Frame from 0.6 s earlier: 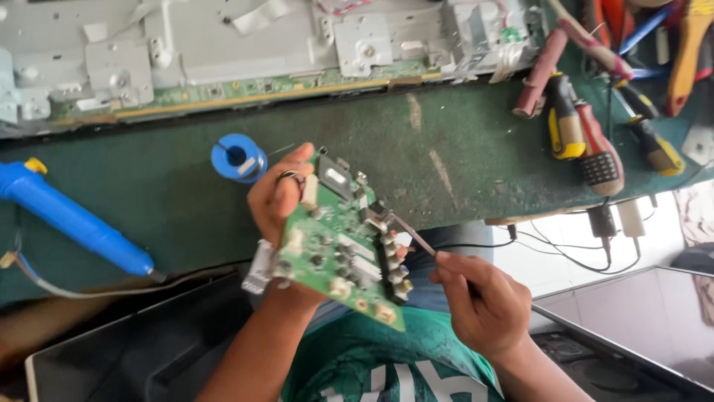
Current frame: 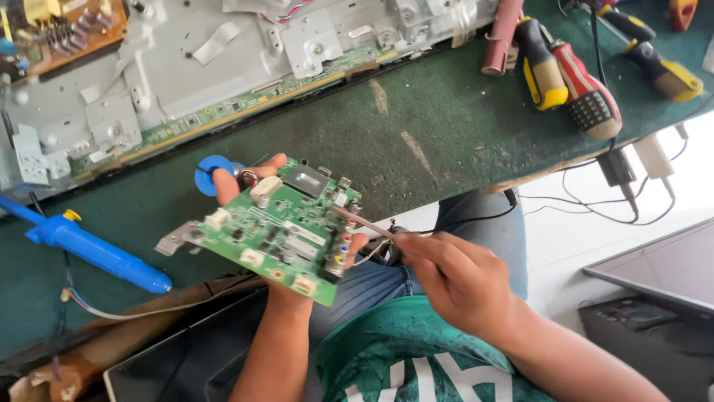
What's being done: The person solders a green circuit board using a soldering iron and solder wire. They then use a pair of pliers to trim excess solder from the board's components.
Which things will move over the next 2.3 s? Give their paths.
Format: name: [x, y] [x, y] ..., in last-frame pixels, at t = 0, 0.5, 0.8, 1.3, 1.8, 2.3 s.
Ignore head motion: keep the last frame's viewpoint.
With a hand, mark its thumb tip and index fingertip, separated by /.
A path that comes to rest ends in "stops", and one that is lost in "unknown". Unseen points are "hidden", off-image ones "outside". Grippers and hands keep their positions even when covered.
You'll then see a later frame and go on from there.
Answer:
green circuit board: [279, 229] [270, 208] [266, 201] [271, 205] [264, 199] [268, 205]
metal tweezers: [370, 226] [365, 213] [368, 208] [370, 211] [324, 182] [356, 208]
left hand: [223, 184]/[275, 162] [343, 226]/[205, 165] [336, 218]/[204, 160] [332, 231]/[210, 158] [327, 225]/[223, 155] [329, 214]/[220, 154]
right hand: [421, 250]/[403, 238] [420, 245]/[401, 232] [420, 238]/[396, 223] [423, 241]/[401, 226] [387, 229]/[369, 210] [399, 236]/[379, 216]

